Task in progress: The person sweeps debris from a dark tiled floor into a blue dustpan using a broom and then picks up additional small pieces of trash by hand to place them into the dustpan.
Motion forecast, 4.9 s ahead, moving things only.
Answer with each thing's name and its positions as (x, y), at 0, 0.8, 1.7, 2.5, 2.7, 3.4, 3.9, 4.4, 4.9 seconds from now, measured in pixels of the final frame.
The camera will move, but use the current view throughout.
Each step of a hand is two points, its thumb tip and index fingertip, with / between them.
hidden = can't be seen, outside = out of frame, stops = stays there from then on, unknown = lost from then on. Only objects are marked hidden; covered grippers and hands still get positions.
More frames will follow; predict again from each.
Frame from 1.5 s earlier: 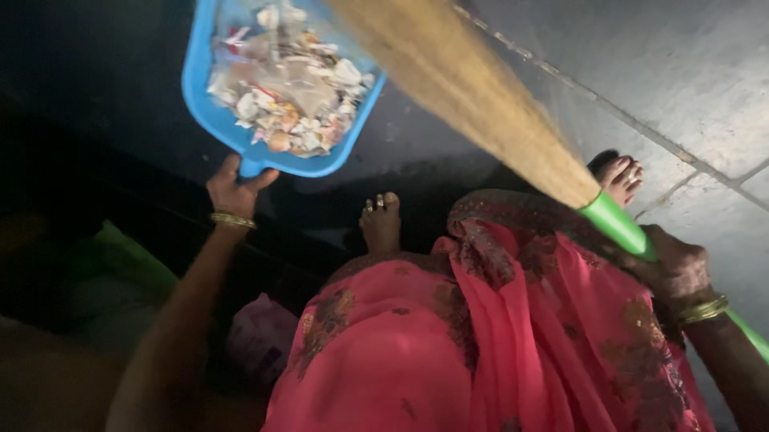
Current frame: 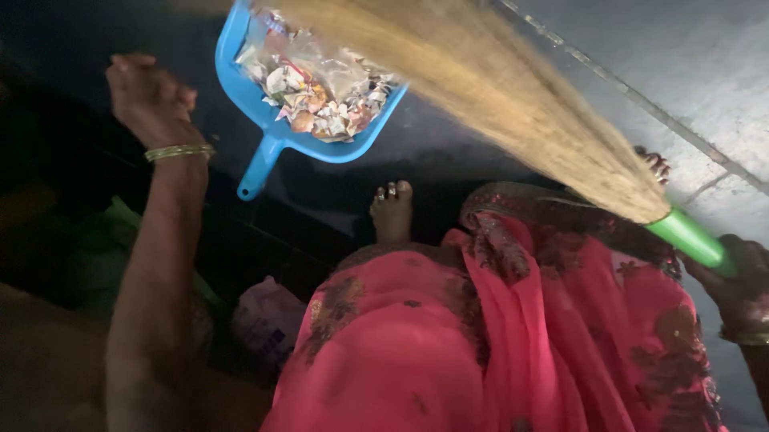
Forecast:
grass broom with green handle: (589, 162) (660, 99) (675, 98) (707, 91) (694, 92) (686, 99) (674, 94) (612, 122) (579, 120)
blue plastic dustpan: (312, 84) (337, 83) (384, 115) (384, 115) (384, 115) (384, 115) (377, 110) (323, 0) outside
left hand: (116, 64)/(149, 66) (301, 136)/(265, 110) (253, 74)/(251, 50) (276, 68)/(268, 51) (255, 56)/(255, 53) (297, 117)/(287, 117) (340, 206)/(325, 191) (317, 162)/(293, 135) (209, 158)/(171, 144)
right hand: (681, 260)/(704, 256) (691, 195)/(716, 187) (692, 178)/(725, 174) (698, 169)/(720, 162) (702, 170)/(725, 160) (700, 172)/(726, 156) (683, 164)/(724, 152) (618, 234)/(644, 226) (613, 232)/(634, 211)

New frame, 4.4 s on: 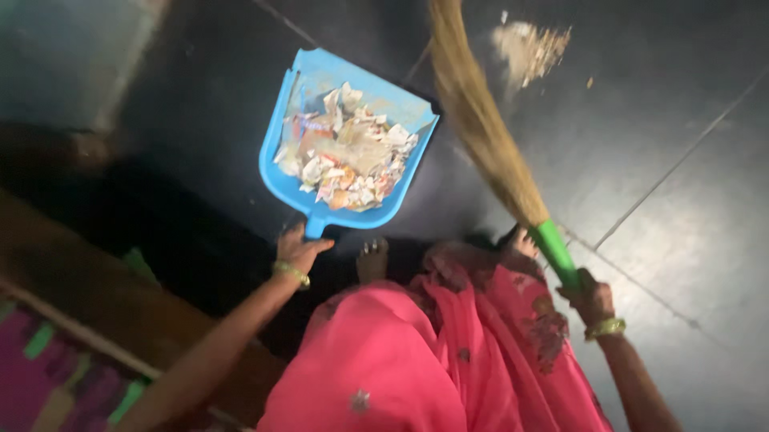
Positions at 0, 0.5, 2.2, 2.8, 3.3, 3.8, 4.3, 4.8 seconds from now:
grass broom with green handle: (529, 210) (504, 207) (531, 170) (630, 205) (666, 190) (624, 148) (679, 104) (671, 110)
blue plastic dustpan: (348, 144) (224, 128) outside stops
left hand: (332, 241)/(315, 224) (270, 230)/(246, 223) (426, 252)/(422, 232) (607, 352)/(587, 313) (588, 250)/(584, 250) (528, 185)/(524, 185) (559, 191)/(554, 182) (599, 154)/(595, 150)
right hand: (554, 287)/(569, 279) (545, 281)/(555, 264) (528, 219)/(520, 207) (594, 202)/(580, 190) (614, 190)/(626, 167) (587, 202)/(584, 181) (537, 197)/(530, 191) (491, 231)/(493, 221)

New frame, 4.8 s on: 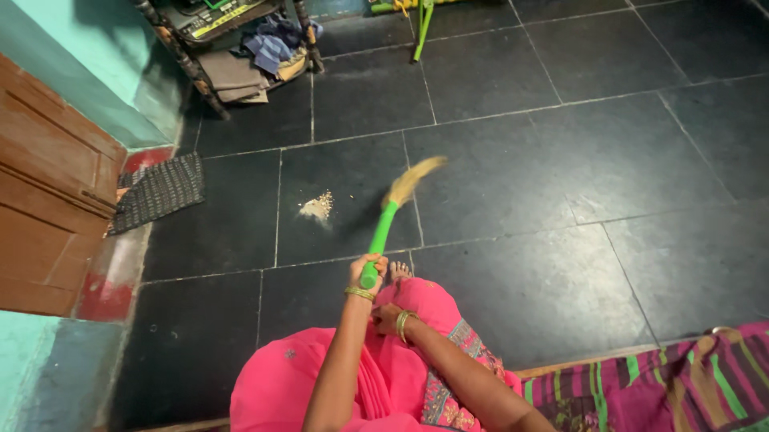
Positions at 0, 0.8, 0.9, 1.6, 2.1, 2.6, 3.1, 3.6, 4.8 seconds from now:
grass broom with green handle: (389, 212) (296, 223) (268, 232) (168, 331) (258, 263) (177, 282) (170, 288) (242, 234) (230, 193)
left hand: (376, 252)/(379, 250) (282, 287)/(296, 280) (260, 293)/(272, 288) (218, 322)/(217, 325) (270, 322)/(266, 322) (218, 323)/(217, 323) (213, 290)/(211, 297) (269, 268)/(266, 269) (265, 239)/(260, 239)
right hand: (370, 331)/(371, 324) (387, 324)/(389, 326) (390, 323)/(392, 324) (389, 318)/(391, 319) (389, 318)/(390, 321) (392, 320)/(394, 322) (390, 324)/(391, 327) (389, 332)/(390, 333) (383, 343)/(384, 340)

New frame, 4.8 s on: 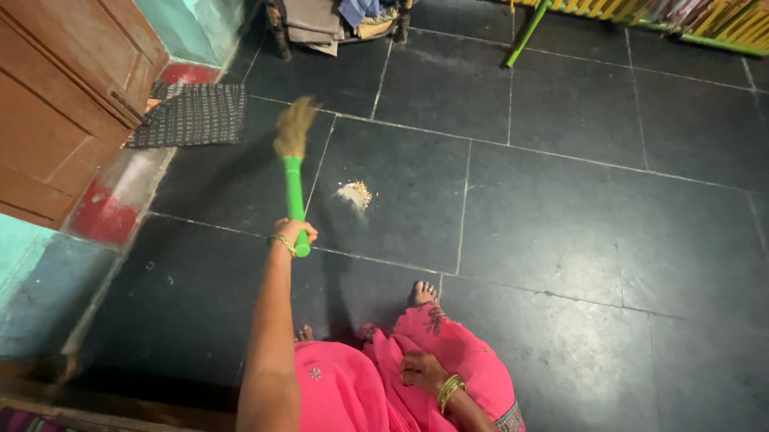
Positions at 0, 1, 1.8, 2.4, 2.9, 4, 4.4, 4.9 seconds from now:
grass broom with green handle: (293, 170) (223, 226) (266, 278) (166, 309) (249, 303) (216, 340) (317, 306) (313, 302)
left hand: (313, 228)/(308, 226) (230, 321)/(228, 307) (233, 340)/(240, 341) (181, 343)/(188, 341) (233, 352)/(237, 351) (242, 326)/(244, 324) (337, 337)/(342, 338) (399, 393)/(394, 373)
right hand: (402, 377)/(404, 375) (396, 363)/(396, 363) (388, 360)/(388, 362) (405, 352)/(405, 355) (401, 355)/(401, 357) (398, 351)/(399, 353) (391, 342)/(389, 346) (374, 338)/(365, 347)

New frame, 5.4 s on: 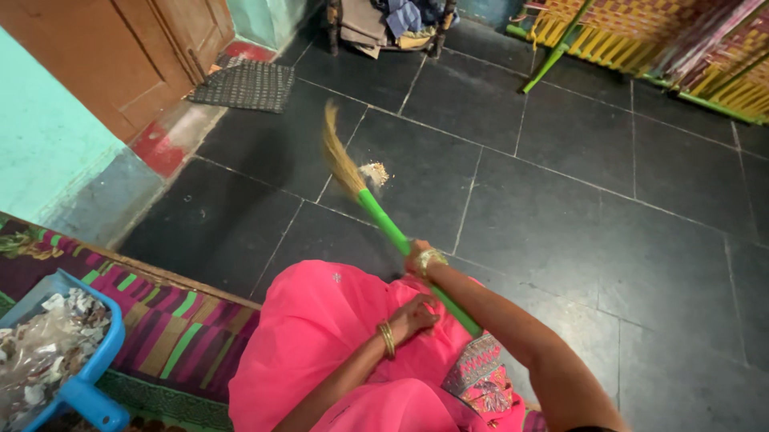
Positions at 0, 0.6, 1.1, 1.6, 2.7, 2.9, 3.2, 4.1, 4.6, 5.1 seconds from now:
grass broom with green handle: (379, 214) (380, 277) (414, 239) (451, 262) (498, 298) (507, 306) (525, 267) (546, 272) (546, 261) (506, 267)
left hand: (432, 312)/(430, 299) (410, 302)/(405, 299) (413, 303)/(407, 302) (411, 301)/(405, 299) (408, 295)/(403, 294) (409, 297)/(404, 295) (409, 297)/(405, 295) (402, 297)/(399, 296) stops
right hand: (407, 261)/(410, 256) (416, 284)/(414, 277) (453, 262)/(456, 252) (504, 289)/(514, 276) (531, 320)/(547, 309) (545, 332)/(560, 321) (560, 312)/(578, 310) (581, 317)/(602, 316) (558, 311)/(567, 329) (510, 292)/(511, 297)

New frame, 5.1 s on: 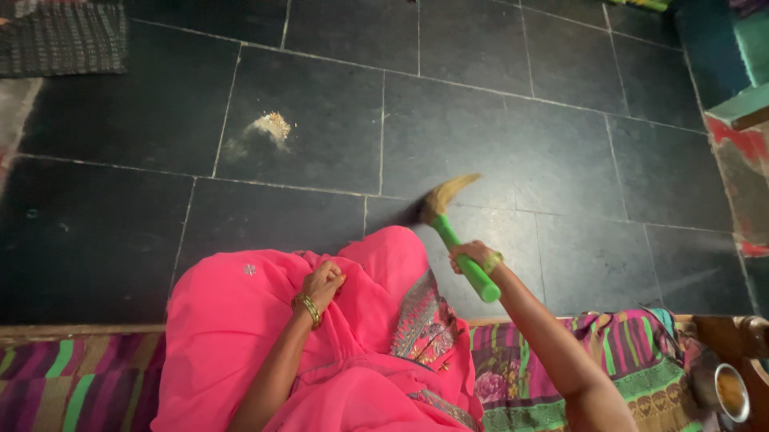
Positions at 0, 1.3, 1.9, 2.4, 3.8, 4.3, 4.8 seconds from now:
grass broom with green handle: (445, 228) (390, 191) (367, 184) (391, 172) (371, 174) (345, 173) (367, 188)
left hand: (342, 276)/(337, 275) (368, 271)/(370, 269) (349, 258)/(357, 256) (371, 266)/(379, 253) (375, 274)/(377, 264) (373, 272)/(374, 265) (366, 267)/(368, 271)
right hand: (450, 252)/(452, 256) (364, 230)/(374, 231) (365, 230)/(361, 221) (368, 222)/(364, 226) (373, 221)/(370, 225) (370, 224)/(368, 229) (368, 228)/(366, 232)

